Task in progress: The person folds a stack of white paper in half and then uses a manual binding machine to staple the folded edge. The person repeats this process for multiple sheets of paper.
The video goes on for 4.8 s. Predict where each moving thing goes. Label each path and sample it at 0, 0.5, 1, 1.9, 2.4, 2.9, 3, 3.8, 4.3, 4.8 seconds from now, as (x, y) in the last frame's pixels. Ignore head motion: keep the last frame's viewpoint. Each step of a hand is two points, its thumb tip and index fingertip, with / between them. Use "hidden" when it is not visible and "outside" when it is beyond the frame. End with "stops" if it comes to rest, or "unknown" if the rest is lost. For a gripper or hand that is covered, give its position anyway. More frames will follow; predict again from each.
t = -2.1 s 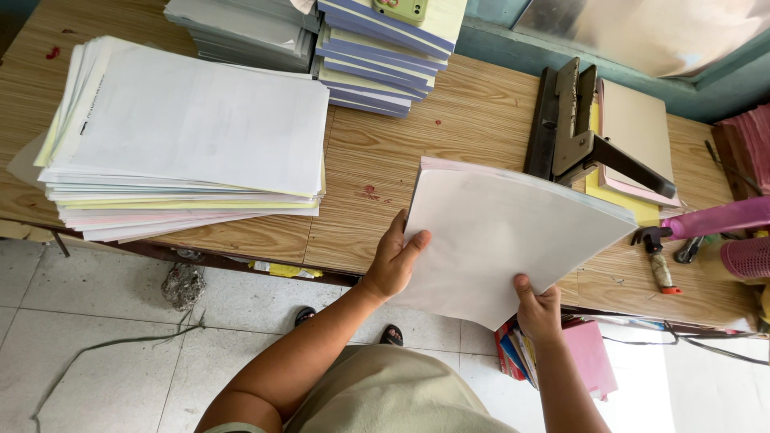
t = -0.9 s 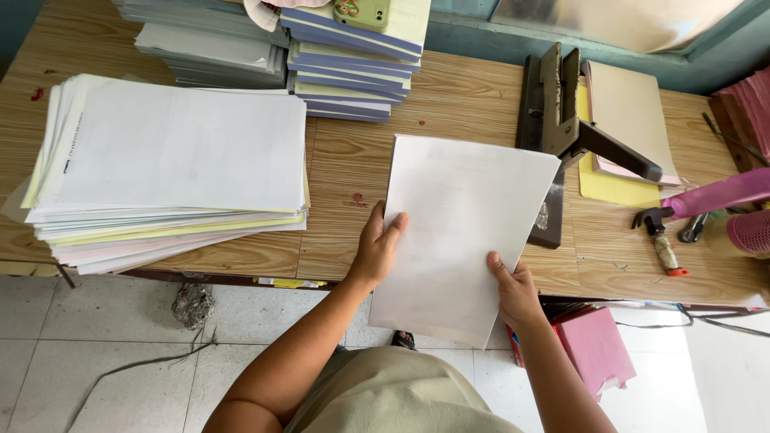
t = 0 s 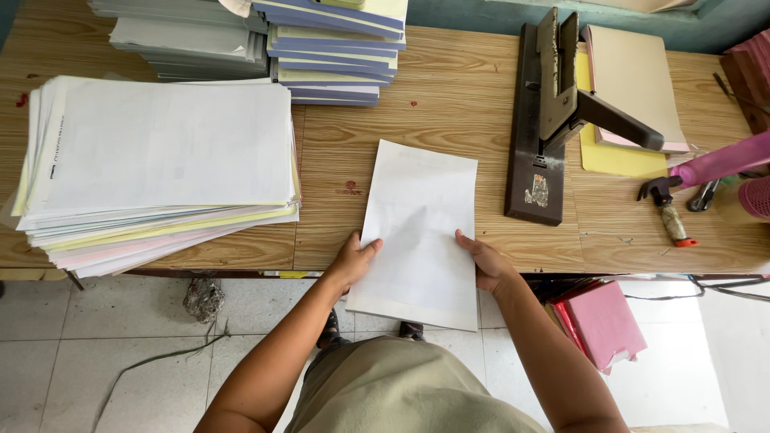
white paper stack with pink edge and tan backing: (419, 235) (417, 245) (462, 198) (476, 193) (481, 209) (482, 212) (480, 214) (472, 228) (472, 177) (406, 247)
left hand: (373, 241)/(365, 244) (376, 239)/(371, 241) (398, 254)/(406, 185) (427, 199)/(412, 194) (426, 215)/(408, 205) (438, 223)/(422, 205) (440, 219)/(424, 193) (427, 226)/(427, 208) (437, 171)/(428, 156) (337, 254)/(358, 264)
right hand: (452, 230)/(446, 238) (496, 259)/(496, 211) (503, 211)/(512, 197) (503, 212)/(502, 212) (498, 227)/(503, 222) (492, 232)/(499, 225) (488, 233)/(495, 223) (487, 242)/(493, 226) (499, 207)/(505, 201) (423, 278)/(413, 266)

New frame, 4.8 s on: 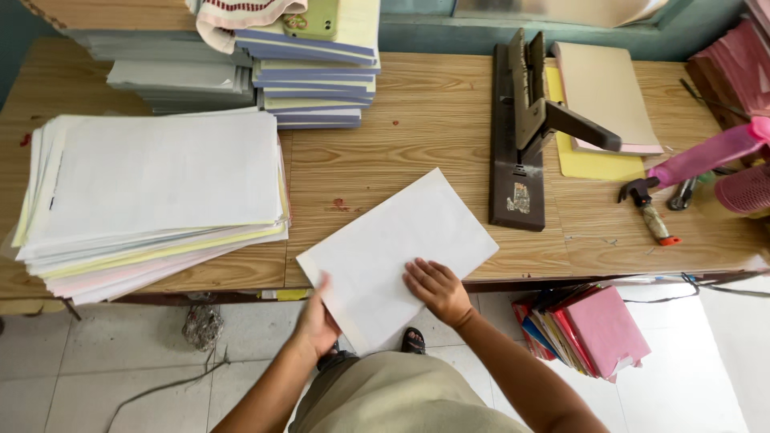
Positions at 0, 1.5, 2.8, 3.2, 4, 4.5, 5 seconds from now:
white paper stack with pink edge and tan backing: (395, 259) (420, 242) (450, 248) (448, 223) (468, 246) (452, 245) (452, 254)
left hand: (328, 268)/(350, 278) (350, 246)/(337, 241) (408, 227)/(406, 216) (387, 211)/(378, 199) (398, 233)/(374, 232) (388, 232)/(374, 221) (381, 241)/(366, 232)
right hand: (412, 287)/(402, 276) (486, 276)/(485, 279) (464, 243)/(454, 217) (504, 230)/(493, 205) (554, 266)/(559, 252) (525, 269)/(531, 259) (527, 276)/(534, 264)

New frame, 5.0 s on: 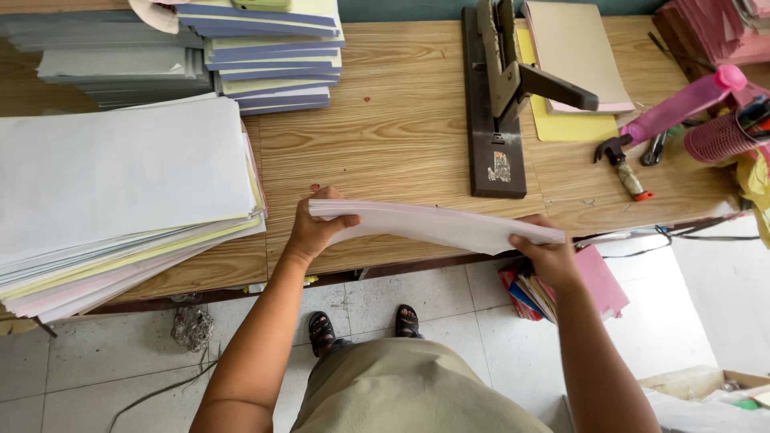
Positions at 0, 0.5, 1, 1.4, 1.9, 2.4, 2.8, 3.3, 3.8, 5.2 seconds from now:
white paper stack with pink edge and tan backing: (433, 226) (398, 227) (429, 224) (431, 212) (396, 234) (394, 225) (390, 224) (430, 218) (488, 217) (474, 163)
left hand: (360, 220)/(343, 212) (363, 228)/(347, 219) (337, 231)/(333, 228) (368, 228)/(372, 228) (360, 218)/(348, 224) (349, 227)/(345, 234) (323, 252)/(326, 260) (354, 226)/(350, 239) (420, 184)/(415, 189) (426, 158)/(414, 163)
right hand: (509, 241)/(515, 228) (415, 228)/(411, 205) (461, 203)/(477, 203) (466, 188)/(474, 201) (430, 215)/(428, 225) (424, 222)/(429, 221) (418, 223)/(427, 219) (458, 226)/(467, 226) (508, 240)/(516, 243) (495, 204)/(483, 206)

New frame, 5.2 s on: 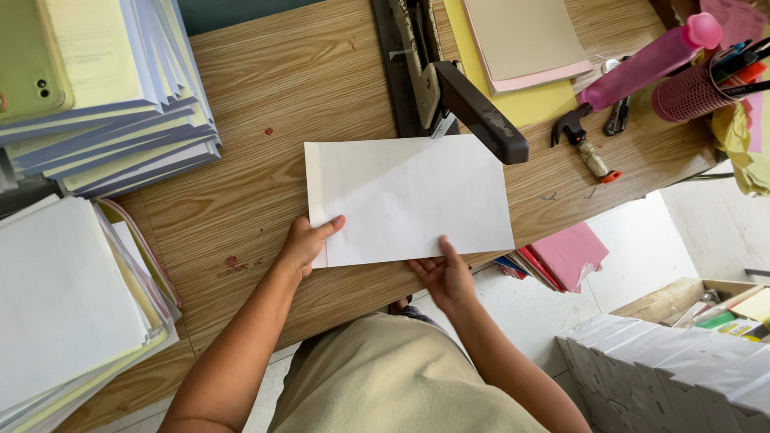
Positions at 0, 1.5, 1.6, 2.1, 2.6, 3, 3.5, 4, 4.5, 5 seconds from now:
left hand: (349, 215)/(338, 218) (347, 213)/(337, 217) (347, 213)/(338, 216) (332, 249)/(335, 247) (419, 239)/(416, 245) (331, 240)/(328, 241) (356, 200)/(339, 197) (353, 195)/(339, 193) (346, 197)/(332, 197) (348, 203)/(334, 204)
right hand: (443, 238)/(431, 242) (497, 231)/(492, 232) (500, 222)/(493, 226) (499, 219)/(495, 221) (498, 222)/(494, 225) (502, 224)/(496, 225) (499, 224)/(493, 225) (496, 176)/(508, 152) (451, 163)/(454, 133) (517, 149)/(538, 120)

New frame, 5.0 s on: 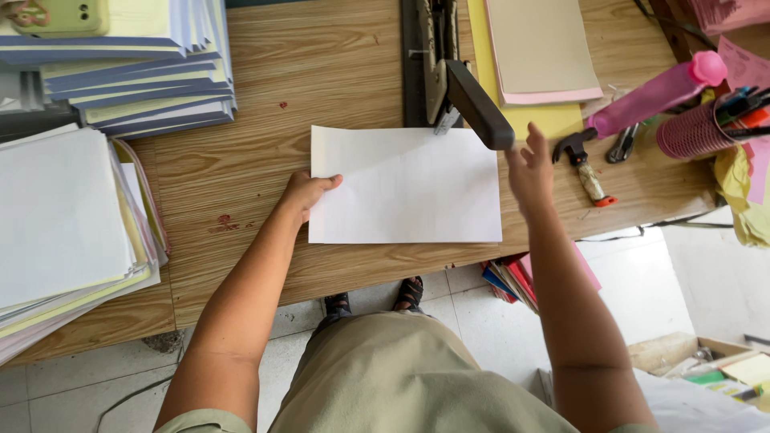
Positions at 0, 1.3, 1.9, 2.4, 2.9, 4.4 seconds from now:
heavy-duty black lever stapler: (438, 82) (429, 84) (422, 88) (422, 88) (421, 89) (420, 77)
right hand: (508, 148)/(533, 123) (455, 113)/(454, 85) (452, 150)/(460, 99) (452, 153)/(461, 107) (447, 154)/(459, 108) (441, 145)/(451, 100)

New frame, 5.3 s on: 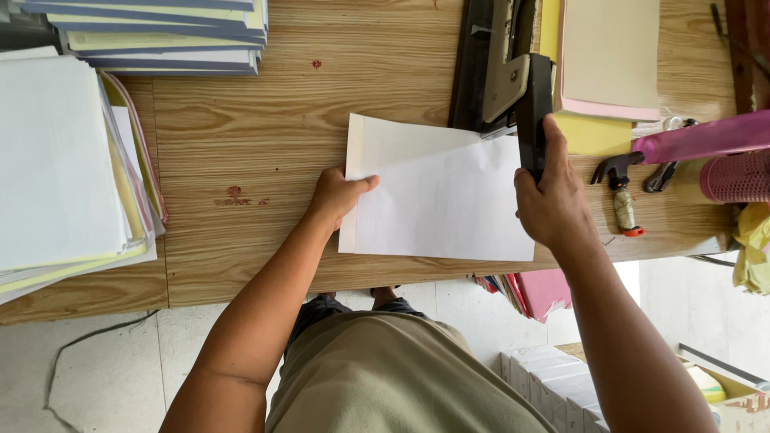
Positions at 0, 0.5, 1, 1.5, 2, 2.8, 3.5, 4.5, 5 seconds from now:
white paper stack with pink edge and tan backing: (437, 191) (442, 194) (450, 197) (452, 192) (450, 184) (453, 191) (450, 188) (444, 184) (441, 181)
heavy-duty black lever stapler: (502, 79) (513, 105) (536, 107) (526, 94) stops
left hand: (382, 178)/(369, 175) (382, 182)/(375, 175) (391, 185)/(382, 177) (392, 175)/(370, 170) (364, 161)/(343, 155) (377, 244)/(384, 245) (453, 244)/(449, 246) (452, 241)/(453, 248) (452, 239)/(448, 243)
right hand: (524, 172)/(545, 121) (535, 174)/(559, 119) (637, 109)/(573, 127) (544, 212)/(539, 215) (540, 220)/(544, 215) (530, 226)/(534, 215) (533, 219)/(545, 208) (507, 137)/(519, 125) (496, 136)/(502, 127)

